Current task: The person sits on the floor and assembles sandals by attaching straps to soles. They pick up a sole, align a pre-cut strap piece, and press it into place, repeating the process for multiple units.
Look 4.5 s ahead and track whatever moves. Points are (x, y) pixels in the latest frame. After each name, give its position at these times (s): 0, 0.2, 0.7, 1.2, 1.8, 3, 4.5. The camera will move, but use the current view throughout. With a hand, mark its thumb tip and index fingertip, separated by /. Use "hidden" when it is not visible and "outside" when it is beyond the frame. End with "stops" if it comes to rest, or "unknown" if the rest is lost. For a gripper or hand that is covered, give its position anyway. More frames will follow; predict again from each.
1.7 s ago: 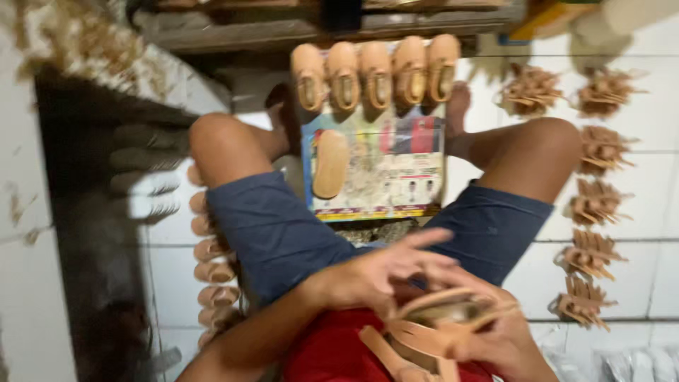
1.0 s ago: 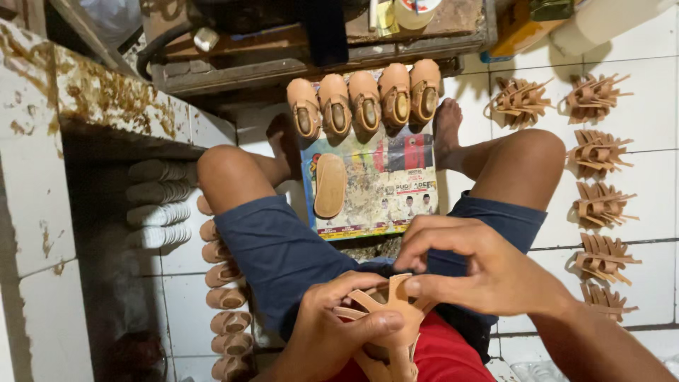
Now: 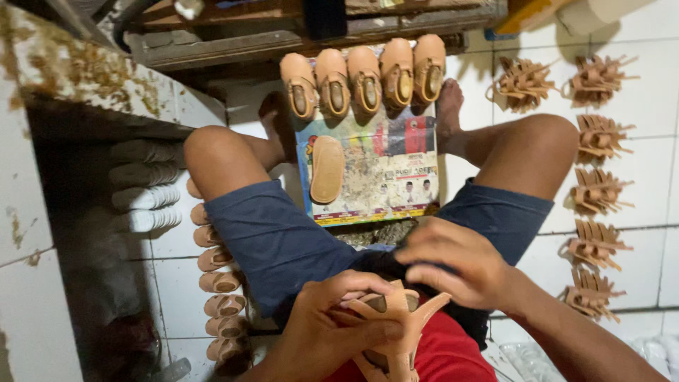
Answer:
tan strappy sandal on a shoe last: (390, 331) (392, 331) (392, 333) (406, 366) (396, 338) (371, 360) (411, 374)
left hand: (393, 332)/(389, 294) (395, 329)/(392, 293) (395, 340)/(390, 299) outside/(388, 355) (398, 354)/(389, 306) (365, 373)/(373, 325) outside/(419, 344)
right hand: (410, 277)/(405, 260) (417, 292)/(408, 271) (431, 311)/(409, 291) (441, 379)/(425, 356) (438, 327)/(411, 308) (390, 335)/(336, 262) (455, 364)/(361, 288)

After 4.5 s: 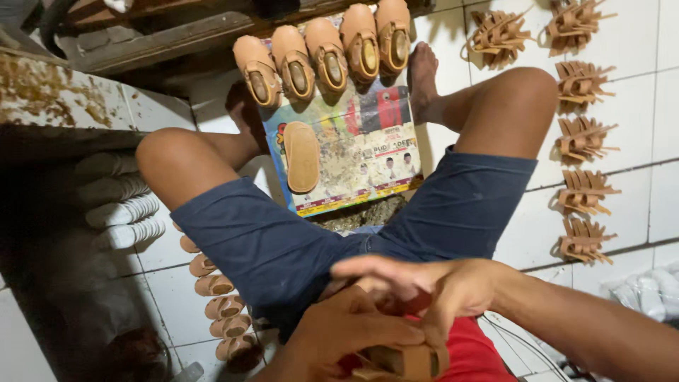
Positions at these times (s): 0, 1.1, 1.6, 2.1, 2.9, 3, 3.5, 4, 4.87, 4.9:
tan strappy sandal on a shoe last: (403, 355) (406, 314) (400, 313) (392, 324) (375, 281) (354, 232) (343, 172) (343, 192) (352, 185) (353, 185)
left hand: (387, 372)/(409, 324) (382, 284)/(387, 278) (368, 288)/(382, 248) (369, 285)/(374, 291) (376, 273)/(379, 243) (342, 220)/(349, 200) (326, 173)/(329, 157) (351, 230)/(336, 178) (359, 202)/(348, 164) (360, 201)/(350, 163)
right hand: (445, 341)/(342, 276) (442, 309)/(420, 263) (427, 300)/(414, 267) (415, 318)/(397, 276) (389, 268)/(385, 193) (395, 253)/(396, 168) (375, 205)/(381, 162) (375, 236)/(385, 192) (385, 217)/(385, 177) (386, 217)/(386, 177)

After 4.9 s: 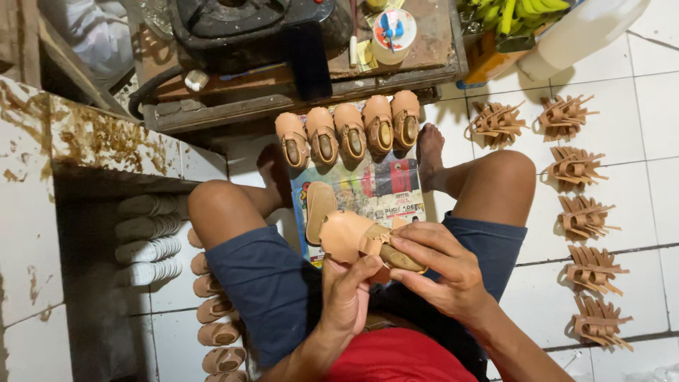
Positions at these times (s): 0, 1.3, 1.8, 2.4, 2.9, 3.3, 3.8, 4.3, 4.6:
tan strappy sandal on a shoe last: (368, 244) (392, 172) (270, 228) (275, 229) (282, 230) stops
left hand: (373, 259)/(366, 225) (385, 214)/(371, 211) (276, 238)/(260, 231) (280, 235)/(264, 230) (278, 231)/(267, 226) stops
right hand: (396, 275)/(397, 240) (420, 205)/(411, 196) (299, 241)/(285, 208) (274, 226)/(279, 214) (277, 221)/(282, 214) (285, 194)/(279, 204) (279, 223)/(276, 207) (282, 193)/(277, 197) (285, 192)/(278, 181)

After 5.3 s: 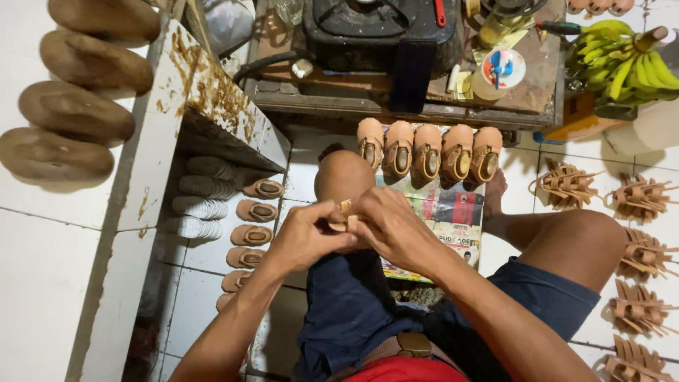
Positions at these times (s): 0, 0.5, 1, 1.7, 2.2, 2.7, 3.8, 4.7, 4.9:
tan strappy sandal on a shoe last: (344, 223) (360, 252) (364, 256) (401, 227) (406, 217) (413, 222) (367, 229) (360, 236) (363, 235)
left hand: (351, 241)/(341, 230) (355, 276)/(342, 264) (353, 280)/(342, 265) (362, 253)/(381, 246) (377, 241)/(423, 231) (378, 245)/(421, 243) (354, 251)/(341, 236) stops
right hand: (353, 228)/(357, 213) (356, 274)/(363, 230) (359, 239)/(358, 232) (405, 198)/(391, 188) (399, 180)/(390, 192) (412, 191)/(421, 194) (384, 239)/(379, 199) (365, 235)/(356, 221) (373, 229)/(360, 210)

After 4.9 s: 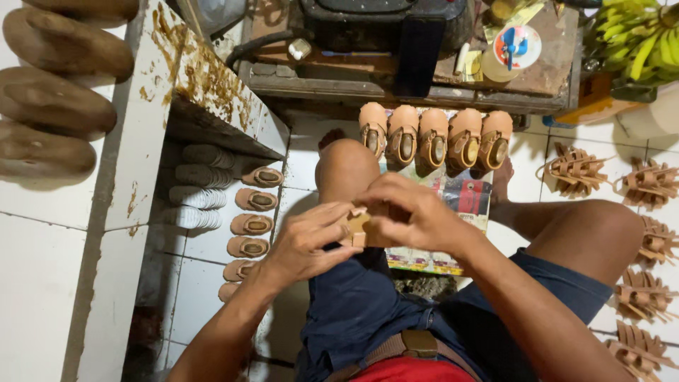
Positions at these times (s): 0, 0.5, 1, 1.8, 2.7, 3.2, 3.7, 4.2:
tan strappy sandal on a shoe last: (366, 228) (369, 228) (365, 233) (364, 236) (414, 195) (408, 216) (370, 202) (365, 218)
left hand: (353, 248)/(346, 231) (355, 250)/(341, 233) (354, 253)/(345, 236) (363, 253)/(356, 223) (407, 232)/(405, 171) (396, 229)/(400, 186) (356, 198)/(366, 179) (364, 212)/(363, 193)
right hand: (377, 221)/(363, 202) (359, 214)/(358, 205) (378, 227)/(362, 216) (361, 230)/(361, 208) (434, 227)/(431, 192) (423, 241)/(427, 194) (406, 205)/(394, 162) (386, 217)/(375, 186)

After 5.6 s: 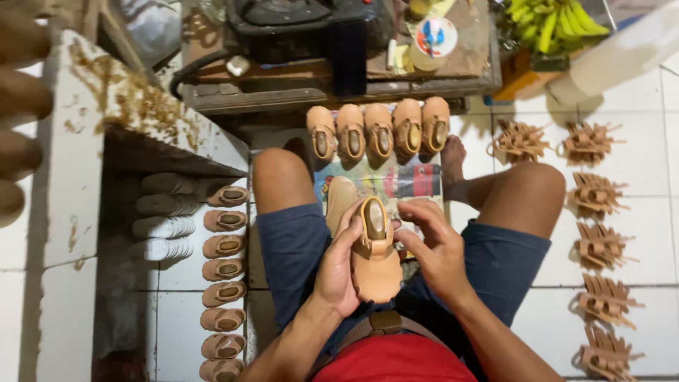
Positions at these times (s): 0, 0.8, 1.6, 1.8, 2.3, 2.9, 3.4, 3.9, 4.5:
tan strappy sandal on a shoe last: (376, 250) (390, 286) (389, 229) (377, 206) (382, 186) (426, 114) stops
left hand: (354, 219)/(369, 198) (382, 255)/(396, 239) (403, 248)/(381, 206) (394, 215)/(376, 179) (401, 185)/(384, 152) (471, 96)/(407, 75) (360, 165)/(338, 148) (303, 164)/(288, 145) outside
right hand: (402, 236)/(402, 212) (398, 232)/(382, 239) (414, 222)/(406, 207) (443, 199)/(446, 176) (421, 129)/(464, 91) (420, 129)/(446, 90) (412, 138)/(443, 92) (428, 129)/(446, 95) (413, 145)/(425, 110)

